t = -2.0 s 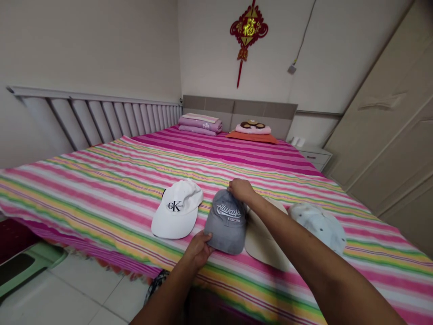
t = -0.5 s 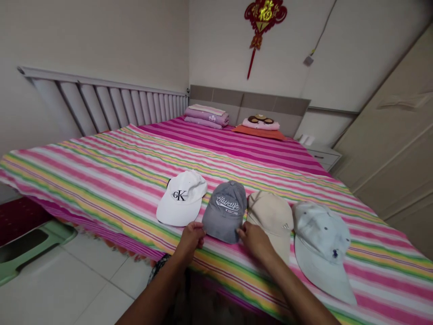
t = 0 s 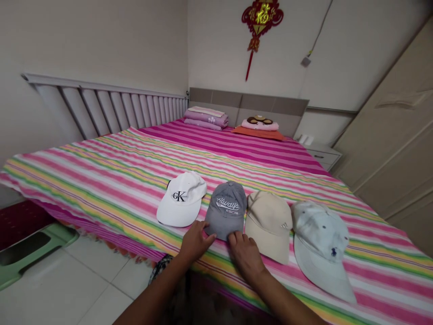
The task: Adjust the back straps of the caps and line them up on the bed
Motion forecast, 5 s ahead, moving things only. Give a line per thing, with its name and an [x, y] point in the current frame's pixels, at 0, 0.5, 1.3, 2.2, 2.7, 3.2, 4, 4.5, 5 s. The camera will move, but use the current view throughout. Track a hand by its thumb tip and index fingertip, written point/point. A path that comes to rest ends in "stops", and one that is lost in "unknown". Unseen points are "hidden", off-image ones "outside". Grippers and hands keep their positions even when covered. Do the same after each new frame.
gray cap with Always lettering: [226, 210] [230, 210] [236, 216] [225, 232] stops
white CK cap: [181, 199] [181, 199] [181, 199] [181, 199] [181, 197] [164, 194] [164, 193] [171, 183] [225, 258]
left hand: [213, 235]/[209, 225] [222, 197]/[222, 197] [239, 185]/[240, 185] [153, 209]/[152, 207] [169, 217]/[168, 214] [154, 217]/[154, 220] [155, 214]/[152, 218] [169, 215]/[165, 208] [193, 287]/[196, 265]
right hand: [236, 242]/[232, 241] [239, 248]/[234, 249] [237, 258]/[233, 258] [242, 285]/[237, 276] [242, 300]/[233, 294] [244, 300]/[233, 295] [235, 302]/[228, 302] [222, 268]/[221, 277] [249, 275]/[241, 260]

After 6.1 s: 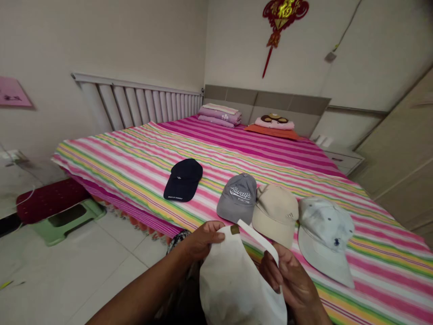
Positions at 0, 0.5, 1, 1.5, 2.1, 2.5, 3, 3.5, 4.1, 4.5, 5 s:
white CK cap: [238, 282] [238, 284] [237, 288] [233, 291] [229, 292] [230, 294] [232, 297] [231, 296] [230, 299] [230, 296] [234, 295]
left hand: [223, 236]/[227, 237] [228, 237]/[231, 233] [233, 230]/[231, 233] [241, 227]/[237, 229] [246, 233]/[241, 234] [243, 243]/[242, 230] [230, 230]/[233, 223] [229, 231]/[232, 223] [234, 236]/[234, 225] [233, 236]/[234, 225] [236, 240]/[241, 231]
right hand: [280, 263]/[272, 264] [283, 256]/[280, 258] [285, 256]/[276, 255] [280, 249]/[274, 255] [245, 235]/[247, 239] [246, 232]/[245, 239] [255, 235]/[260, 249] [252, 238]/[258, 249] [246, 237]/[254, 251] [250, 233]/[245, 244] [245, 236]/[248, 248]

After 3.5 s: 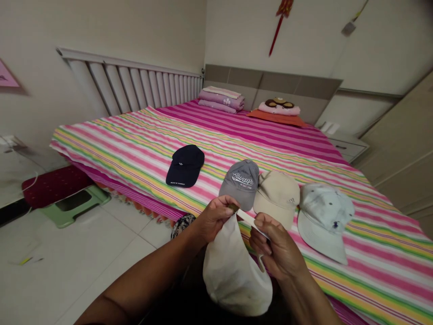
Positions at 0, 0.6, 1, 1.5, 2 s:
left hand: [233, 213]/[236, 206] [238, 218]/[238, 208] [237, 218]/[238, 208] [240, 222]/[244, 214] [244, 217]/[243, 217]
right hand: [256, 220]/[262, 230] [250, 219]/[257, 232] [254, 215]/[248, 225] [249, 218]/[251, 229] [256, 212]/[251, 228]

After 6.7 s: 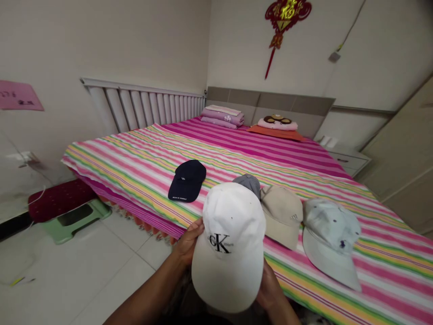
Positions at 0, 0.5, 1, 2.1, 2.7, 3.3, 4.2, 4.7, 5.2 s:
white CK cap: [230, 242] [227, 222] [232, 189] [212, 183] stops
navy cap: [187, 181] [187, 181] [187, 181] [201, 198] [234, 226] [259, 249] [263, 263] [268, 279] [268, 287]
left hand: [209, 228]/[213, 214] [199, 210]/[204, 206] [181, 197]/[179, 196] [190, 229]/[187, 219] [214, 272]/[221, 258] [215, 232]/[238, 223] [228, 218]/[237, 225] [241, 227]/[248, 224] [254, 227]/[257, 226]
right hand: [260, 245]/[240, 245] [240, 259]/[234, 251] [233, 215]/[234, 212] [216, 205]/[208, 207] [269, 231]/[264, 221] [304, 252]/[297, 247] [306, 257]/[297, 254] [322, 291]/[312, 279] [336, 293]/[316, 275]

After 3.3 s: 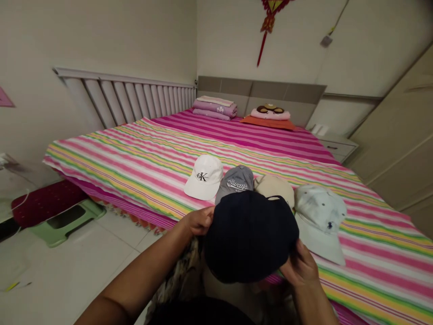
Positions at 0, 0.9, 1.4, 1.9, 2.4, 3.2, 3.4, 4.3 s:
navy cap: [250, 237] [255, 249] [259, 263] [259, 272] [259, 278] [258, 278] [257, 279] [252, 275]
left hand: [208, 224]/[231, 213] [220, 209]/[229, 215] [232, 217]/[240, 214] [245, 216]/[248, 214] [254, 222]/[254, 220] [271, 234]/[263, 227] [273, 242]/[268, 228] [251, 217]/[252, 212]
right hand: [294, 236]/[287, 232] [296, 240]/[288, 238] [310, 269]/[302, 260] [322, 271]/[304, 256] [314, 255]/[306, 251] [268, 230]/[272, 239] [272, 229]/[276, 242] [273, 227]/[277, 242]

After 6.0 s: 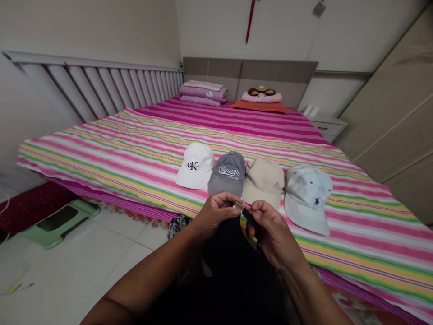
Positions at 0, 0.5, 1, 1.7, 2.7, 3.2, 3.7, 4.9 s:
navy cap: [235, 256] [235, 258] [236, 260] [236, 263] [234, 260] [235, 261] [234, 262] [235, 276]
left hand: [242, 211]/[241, 203] [241, 213]/[240, 204] [243, 218]/[241, 207] [238, 203]/[244, 206] [240, 218]/[239, 201] [246, 224]/[239, 219] [228, 208]/[235, 212] [240, 239]/[236, 226]
right hand: [251, 211]/[254, 212] [252, 210]/[252, 212] [252, 214]/[251, 222] [251, 211]/[247, 219] [246, 214]/[247, 229] [242, 215]/[245, 232] [241, 217]/[248, 232] [243, 231]/[249, 238]

